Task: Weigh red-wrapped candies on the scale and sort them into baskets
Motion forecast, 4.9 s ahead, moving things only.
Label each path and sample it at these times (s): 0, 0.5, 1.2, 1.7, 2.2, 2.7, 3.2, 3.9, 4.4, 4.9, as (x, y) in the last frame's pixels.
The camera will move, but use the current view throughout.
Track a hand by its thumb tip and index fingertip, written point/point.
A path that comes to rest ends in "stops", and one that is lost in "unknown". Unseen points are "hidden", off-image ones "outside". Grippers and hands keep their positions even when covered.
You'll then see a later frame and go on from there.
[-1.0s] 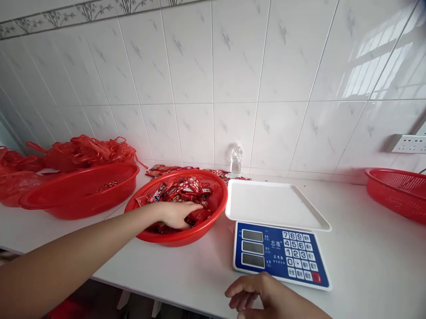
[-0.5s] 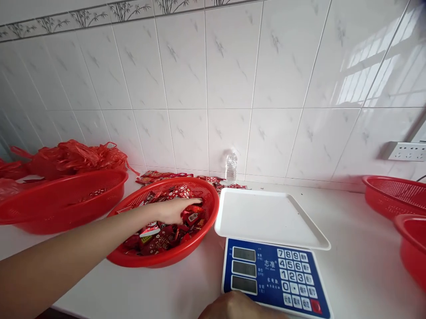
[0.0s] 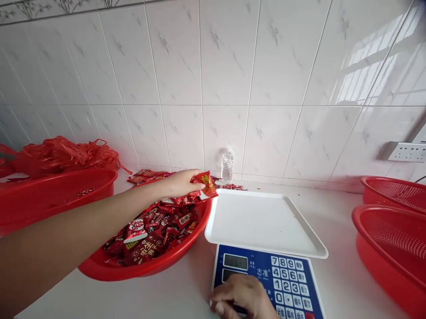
handful of red-wrapped candies: (205, 185) (250, 214) (256, 228) stops
long red candy packet: hidden hidden hidden hidden hidden (204, 181) (248, 213) stops
small red-wrapped candy: hidden hidden hidden hidden hidden hidden hidden hidden (181, 231) (207, 202)
left hand: (206, 189)/(208, 184) (250, 203)/(246, 195) (195, 208)/(193, 208) (190, 239)/(196, 232) (188, 211)/(193, 204) (201, 183)/(203, 183) (233, 204)/(236, 205) (182, 240)/(184, 226) (168, 246)/(180, 240) (209, 206)/(214, 196)
right hand: (222, 301)/(214, 294) (287, 221)/(283, 212) (263, 231)/(262, 218) (261, 234)/(261, 221) stops

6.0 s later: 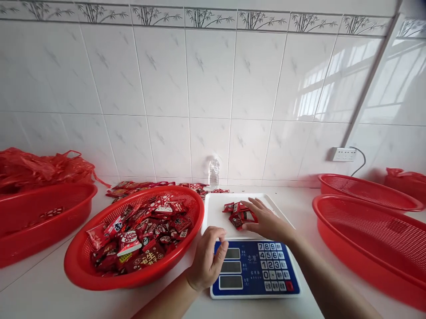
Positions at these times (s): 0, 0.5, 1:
handful of red-wrapped candies: (241, 217) (228, 216) (230, 206)
right hand: (244, 225)/(242, 203) (229, 222)/(227, 204) (236, 205)/(239, 205)

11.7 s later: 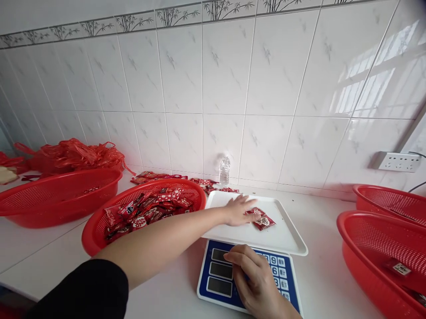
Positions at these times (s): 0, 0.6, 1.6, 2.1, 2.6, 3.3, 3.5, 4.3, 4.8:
red and white candy packets: (263, 220) (263, 220) (263, 220) (263, 220) (263, 220) (263, 220) (263, 220) (257, 215) (317, 209)
square red candy packet with gold print: (250, 214) (238, 213) (238, 213) (238, 213) (246, 203) stops
narrow dark red candy packet: hidden hidden (180, 216) (226, 219) (230, 216) (236, 213) stops
left hand: (259, 215)/(256, 200) (182, 237)/(193, 222) (180, 221)/(181, 222) (229, 210)/(231, 201) (270, 224)/(263, 207) (212, 229)/(218, 221) (209, 231)/(214, 222) (209, 230)/(215, 221) (212, 234)/(219, 226)
right hand: (239, 266)/(224, 261) (238, 266)/(223, 263) (239, 264)/(224, 256) (240, 265)/(224, 257) (240, 263)/(224, 256) (239, 264)/(223, 255) (247, 232)/(238, 221) (253, 218)/(250, 208) (318, 207)/(310, 206)

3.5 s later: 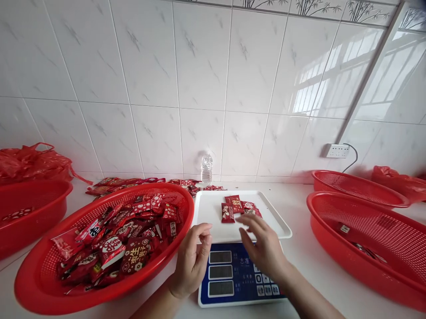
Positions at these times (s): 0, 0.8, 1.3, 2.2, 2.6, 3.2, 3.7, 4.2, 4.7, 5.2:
red and white candy packets: (252, 210) (248, 211) (296, 198) hidden hidden hidden hidden hidden hidden hidden
square red candy packet with gold print: (234, 204) (234, 204) (234, 204) (234, 204) (226, 205) (230, 209) (325, 206) hidden hidden hidden
narrow dark red candy packet: (228, 213) (228, 213) (228, 213) (228, 213) (223, 211) (230, 213) (325, 209) hidden hidden hidden
left hand: (207, 239)/(213, 229) (207, 239)/(212, 227) (211, 242)/(217, 232) (211, 242)/(217, 233) (210, 243)/(217, 231) (209, 244)/(215, 234) (211, 247)/(217, 238) (212, 246)/(217, 238) (217, 259)/(223, 248) (157, 246)/(159, 238)
right hand: (245, 231)/(235, 221) (245, 215)/(240, 205) (298, 196)/(291, 195) (251, 206)/(254, 195) (217, 211)/(219, 202) (230, 209)/(225, 210) (321, 198)/(315, 196) (314, 206)/(312, 200) (240, 247)/(236, 236) (253, 258)/(247, 248)

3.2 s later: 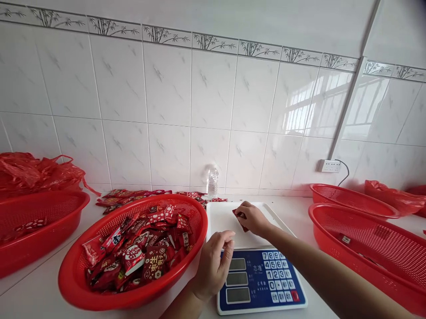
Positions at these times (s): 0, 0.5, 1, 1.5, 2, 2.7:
square red candy packet with gold print: (241, 217) (328, 213) hidden hidden hidden hidden
narrow dark red candy packet: (242, 221) (329, 216) hidden hidden hidden hidden
left hand: (231, 244)/(235, 235) (233, 247)/(237, 239) (233, 246)/(238, 239) (241, 254)/(245, 246) (177, 252)/(178, 244) (179, 271)/(178, 262)
right hand: (242, 217)/(237, 218) (324, 205)/(318, 204) (318, 214)/(316, 209) (257, 248)/(253, 238) (270, 257)/(264, 248) unknown

